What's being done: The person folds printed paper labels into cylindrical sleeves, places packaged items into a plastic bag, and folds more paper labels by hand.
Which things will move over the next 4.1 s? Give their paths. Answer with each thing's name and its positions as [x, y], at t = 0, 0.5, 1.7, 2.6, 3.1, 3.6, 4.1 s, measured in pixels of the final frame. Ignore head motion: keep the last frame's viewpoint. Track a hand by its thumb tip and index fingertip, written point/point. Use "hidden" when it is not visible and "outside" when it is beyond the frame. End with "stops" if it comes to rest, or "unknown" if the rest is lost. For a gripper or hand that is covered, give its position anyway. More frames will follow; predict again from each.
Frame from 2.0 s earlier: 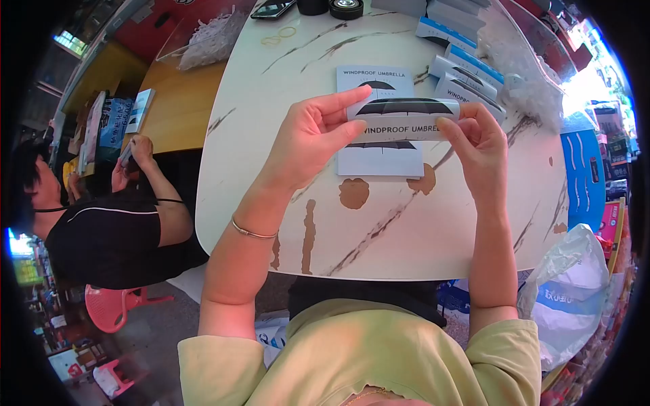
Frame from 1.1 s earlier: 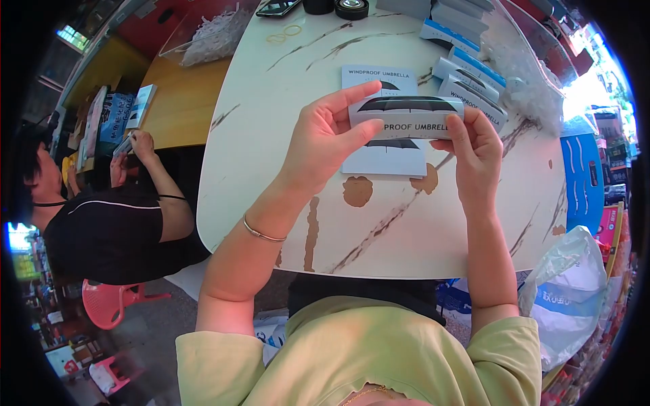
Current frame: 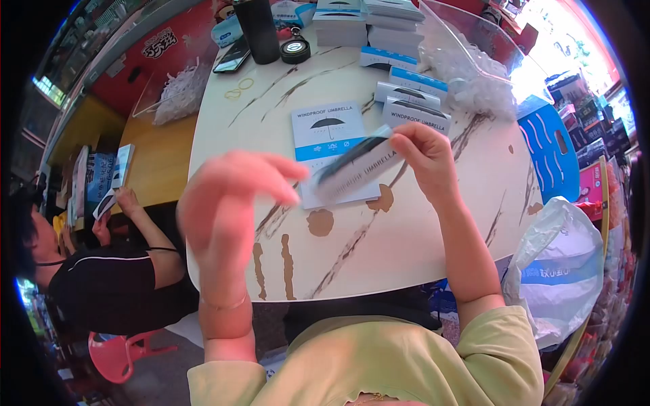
printed umbrella paper label: [350, 167] [410, 93] [456, 108] stops
printed umbrella paper label: [331, 148] [331, 148] [334, 152] [354, 96] [319, 98] [330, 118] [367, 166]
left hand: [250, 198]/[274, 186] outside [200, 399]/[204, 395] [316, 199]/[329, 174] [332, 161]/[339, 161] [214, 138]/[293, 128] [328, 193]/[326, 193]
right hand: [393, 138]/[389, 141] [455, 105]/[450, 103] [348, 209]/[333, 175] [430, 115]/[419, 107] [392, 131]/[384, 123] [406, 122]/[396, 111] [415, 118]/[418, 97]

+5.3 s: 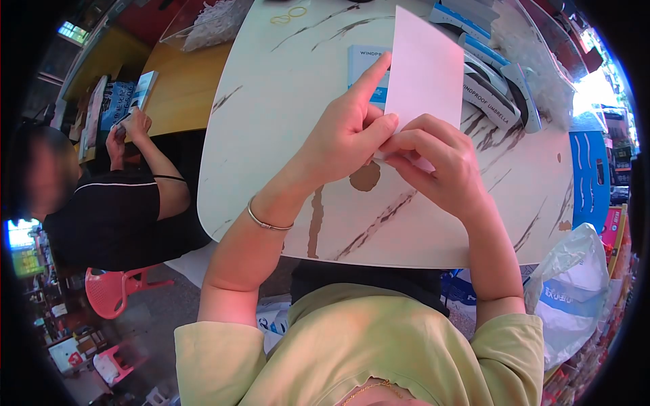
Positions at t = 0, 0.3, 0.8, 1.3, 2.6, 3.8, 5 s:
printed umbrella paper label: [425, 86] [416, 88] [401, 86] [407, 82] [412, 87] [407, 104] [404, 106]
left hand: [394, 120]/[381, 66] [388, 113]/[381, 54] [390, 109]/[382, 59] [389, 117]/[383, 64] [393, 124]/[396, 73] [387, 123]/[378, 69] [338, 59]/[351, 61]
right hand: [395, 159]/[397, 152] [395, 158]/[398, 147] [391, 152]/[394, 139] [393, 156]/[395, 148] [394, 159]/[403, 154] [410, 152]/[420, 147] [442, 149]/[440, 133]

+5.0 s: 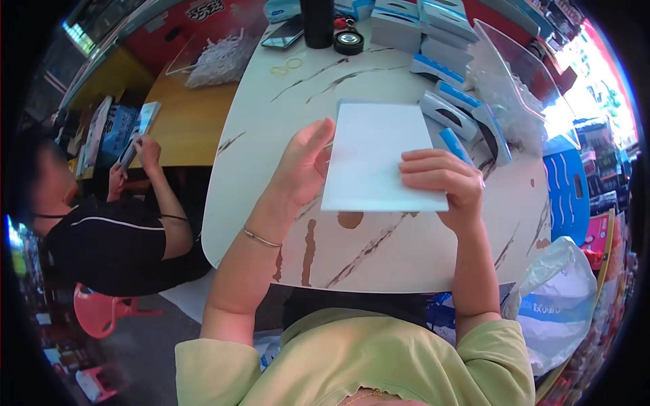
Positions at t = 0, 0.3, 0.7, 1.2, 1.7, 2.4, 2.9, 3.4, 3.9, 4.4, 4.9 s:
printed umbrella paper label: [382, 157] [371, 154] [379, 166] [379, 155] [398, 134] [401, 140] [403, 143] [404, 143] [403, 144] [399, 142] [398, 143]
left hand: [331, 119]/[340, 118] [341, 135]/[356, 123] [363, 167]/[372, 133] [364, 164]/[377, 133] [356, 141]/[353, 111] [368, 157]/[365, 121] [370, 159]/[366, 132] [368, 160]/[368, 132] [369, 159]/[369, 136] [364, 154]/[365, 129] [362, 152]/[361, 130]
right hand: [412, 190]/[408, 178] [411, 187]/[409, 172] [415, 175]/[412, 165] [411, 155]/[416, 136] [434, 143]/[437, 129] [429, 143]/[436, 133] [430, 146]/[439, 131] [430, 146]/[439, 131] [429, 147]/[439, 133] stops

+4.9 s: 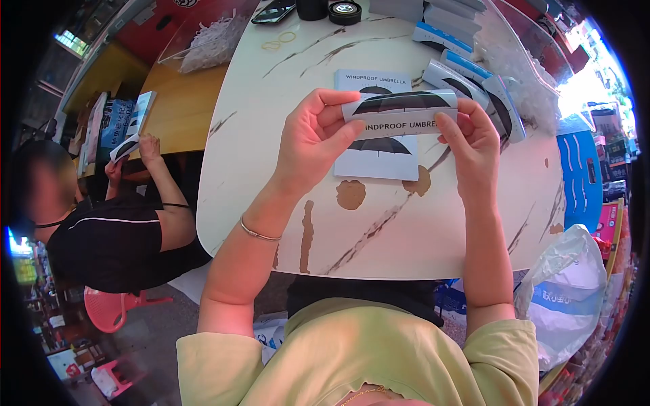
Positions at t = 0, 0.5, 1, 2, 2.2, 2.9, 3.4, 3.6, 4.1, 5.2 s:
printed umbrella paper label: [400, 114] [401, 114] [400, 116] [397, 116] [396, 117] [382, 122] [393, 129] [389, 120] [485, 81] [474, 99]
printed umbrella paper label: [376, 122] [376, 122] [376, 122] [376, 122] [376, 122] [376, 122] [376, 122] [376, 122] [376, 122] [392, 121]
right hand: [440, 116]/[442, 106] [440, 117]/[441, 108] [439, 118]/[440, 109] [433, 117]/[441, 115] [434, 117]/[444, 115] [419, 123]/[424, 118] [405, 128]/[419, 124] [433, 117]/[428, 115] [520, 100]/[514, 97] [491, 110]/[484, 83]

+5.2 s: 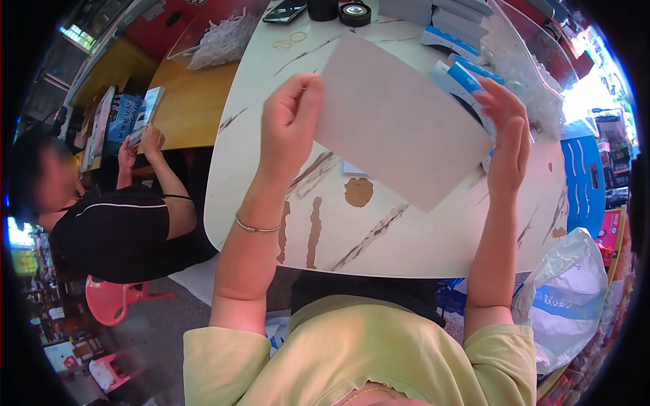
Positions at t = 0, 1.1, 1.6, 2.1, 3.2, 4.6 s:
printed umbrella paper label: [401, 122] [412, 96] [416, 89] [402, 92] stops
left hand: [314, 82]/[326, 87] [396, 158]/[405, 152] [392, 144]/[400, 153] [387, 139]/[399, 141] [389, 144]/[398, 148] [356, 128]/[380, 95]
right hand: [497, 113]/[490, 86] [464, 109]/[469, 89] [417, 146]/[420, 135] [394, 165]/[395, 161] [390, 169]/[394, 163] [460, 143]/[444, 129]

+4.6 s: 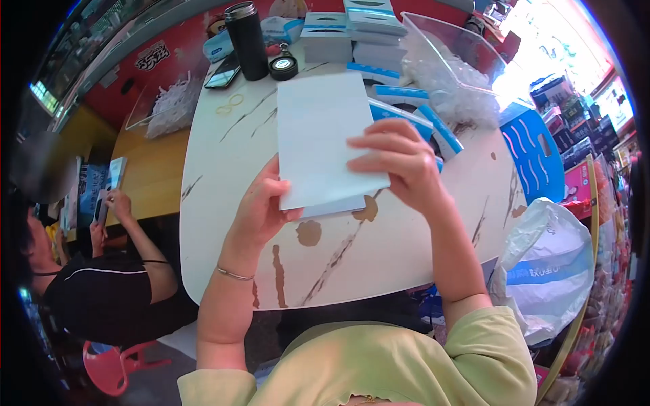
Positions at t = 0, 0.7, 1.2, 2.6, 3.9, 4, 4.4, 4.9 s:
printed umbrella paper label: [328, 140] [325, 184] [314, 176] [328, 153] [325, 159] [324, 159] [323, 161] [318, 160]
left hand: [287, 181]/[304, 147] [293, 195]/[303, 161] [299, 194]/[309, 148] [300, 175]/[287, 143] [302, 182]/[297, 152] [301, 182]/[294, 154] [288, 176]/[291, 162] [288, 175]/[288, 157]
right hand: [379, 169]/[358, 163] [354, 192]/[348, 184] [346, 184]/[338, 161] [363, 155]/[365, 144] [359, 159]/[367, 131] [357, 160]/[366, 131] [358, 159]/[364, 143] [355, 163]/[361, 139]

